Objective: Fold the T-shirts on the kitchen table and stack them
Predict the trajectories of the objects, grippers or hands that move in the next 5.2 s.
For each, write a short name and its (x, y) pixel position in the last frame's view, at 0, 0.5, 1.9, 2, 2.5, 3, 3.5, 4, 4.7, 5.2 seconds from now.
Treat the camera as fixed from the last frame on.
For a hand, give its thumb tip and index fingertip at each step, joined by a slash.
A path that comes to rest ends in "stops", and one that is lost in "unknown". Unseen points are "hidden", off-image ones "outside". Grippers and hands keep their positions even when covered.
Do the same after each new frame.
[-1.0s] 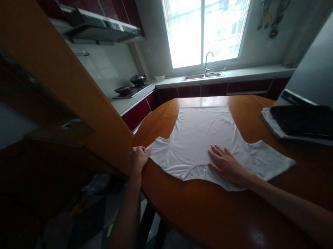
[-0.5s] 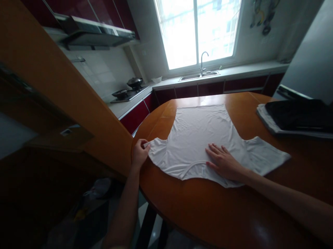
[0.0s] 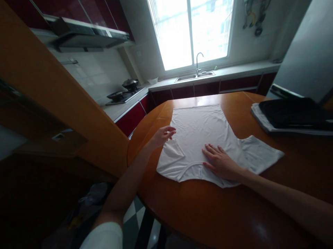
left hand: (176, 133)/(176, 131) (175, 141)/(174, 140) (177, 139)/(176, 139) (177, 139)/(176, 139) (171, 133)/(175, 131) (185, 143)/(183, 135) (181, 139)/(178, 133) (173, 134)/(171, 128) (183, 140)/(181, 134) (182, 138)/(180, 132)
right hand: (204, 163)/(201, 150) (205, 163)/(202, 151) (186, 168)/(180, 157) (186, 166)/(179, 155) (186, 166)/(183, 163) (185, 169)/(182, 166) (185, 168)/(183, 167) (184, 168)/(183, 167) (185, 168)/(184, 167) (190, 152)/(185, 150)

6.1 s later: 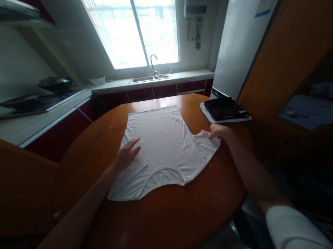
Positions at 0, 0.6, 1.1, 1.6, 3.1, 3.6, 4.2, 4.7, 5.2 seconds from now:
left hand: (141, 146)/(141, 139) (144, 149)/(145, 144) (144, 150)/(146, 144) (145, 150)/(147, 145) (175, 159)/(178, 159) (174, 160)/(178, 159) (139, 140)/(148, 138) (143, 155)/(142, 146) (148, 159)/(146, 149)
right hand: (211, 140)/(212, 137) (201, 137)/(203, 136) (179, 138)/(183, 141) (190, 130)/(189, 131) (181, 135)/(181, 136) (193, 125)/(189, 126) (180, 138)/(182, 130) (172, 150)/(176, 138) (173, 148)/(178, 136)

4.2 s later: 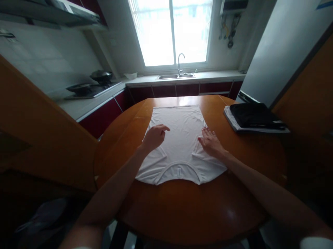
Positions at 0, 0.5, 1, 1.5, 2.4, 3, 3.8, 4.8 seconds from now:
left hand: (162, 132)/(171, 131) (163, 146)/(163, 138) (167, 150)/(165, 141) (167, 150)/(165, 141) (168, 150)/(166, 141) (168, 149)/(167, 140) (146, 180)/(160, 178) (136, 177)/(146, 175)
right hand: (199, 137)/(202, 130) (190, 147)/(195, 136) (191, 145)/(197, 135) (195, 141)/(203, 134) (195, 141)/(201, 133) (195, 141)/(194, 135) (215, 179)/(209, 176) (223, 172)/(216, 169)

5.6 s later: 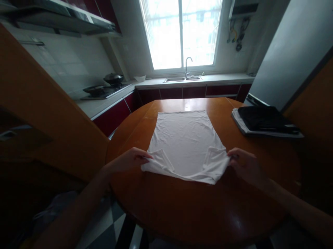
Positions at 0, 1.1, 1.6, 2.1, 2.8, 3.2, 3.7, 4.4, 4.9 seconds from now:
white T-shirt: (185, 145) (184, 133) stops
left hand: (150, 161)/(152, 161) (160, 130)/(157, 130) (157, 130)/(154, 126) (152, 148)/(149, 151) (168, 134)/(171, 133) (185, 142)/(185, 133) (176, 137)/(175, 130) (173, 137)/(172, 131) (164, 144)/(167, 136)
right hand: (232, 159)/(228, 158) (211, 125)/(210, 125) (212, 126)/(212, 125) (218, 143)/(222, 148) (204, 134)/(201, 132) (193, 138)/(195, 129) (196, 136)/(200, 127) (204, 134)/(207, 129) (208, 142)/(204, 135)

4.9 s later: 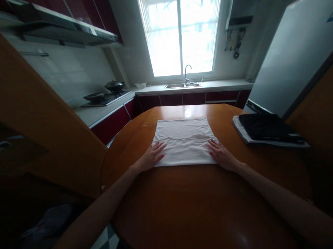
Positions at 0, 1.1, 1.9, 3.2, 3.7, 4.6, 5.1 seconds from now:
white T-shirt: (184, 142) (187, 170) (187, 156) (188, 154) stops
left hand: (164, 154)/(166, 145) (133, 200)/(141, 201) (154, 144)/(154, 145) (173, 148)/(174, 140) (160, 142)/(159, 140) stops
right hand: (210, 151)/(205, 144) (252, 197)/(247, 196) (217, 138)/(217, 139) (220, 136)/(218, 132) (219, 139)/(220, 142) (222, 150)/(232, 156) (236, 166)/(239, 167)

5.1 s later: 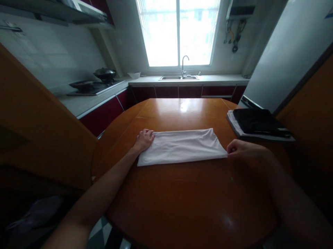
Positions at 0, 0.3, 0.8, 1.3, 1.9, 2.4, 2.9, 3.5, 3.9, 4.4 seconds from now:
white T-shirt: (182, 146) (181, 147) (181, 146) (181, 146) (181, 146) (181, 146) (177, 146) (179, 146) (193, 143) (195, 145)
left hand: (154, 135)/(154, 133) (154, 135)/(154, 133) (151, 134)/(151, 129) (171, 145)/(169, 136) (167, 141)/(164, 132) (176, 149)/(177, 141) (148, 135)/(143, 135) (151, 134)/(149, 124) (176, 150)/(177, 134) (176, 147)/(177, 131)
right hand: (227, 158)/(230, 158) (222, 146)/(221, 149) (207, 136)/(209, 129) (191, 141)/(192, 133) (213, 129)/(216, 126) (202, 136)/(201, 129) (191, 148)/(190, 139) (187, 145)/(183, 141) (174, 152)/(169, 151) (182, 147)/(182, 136)

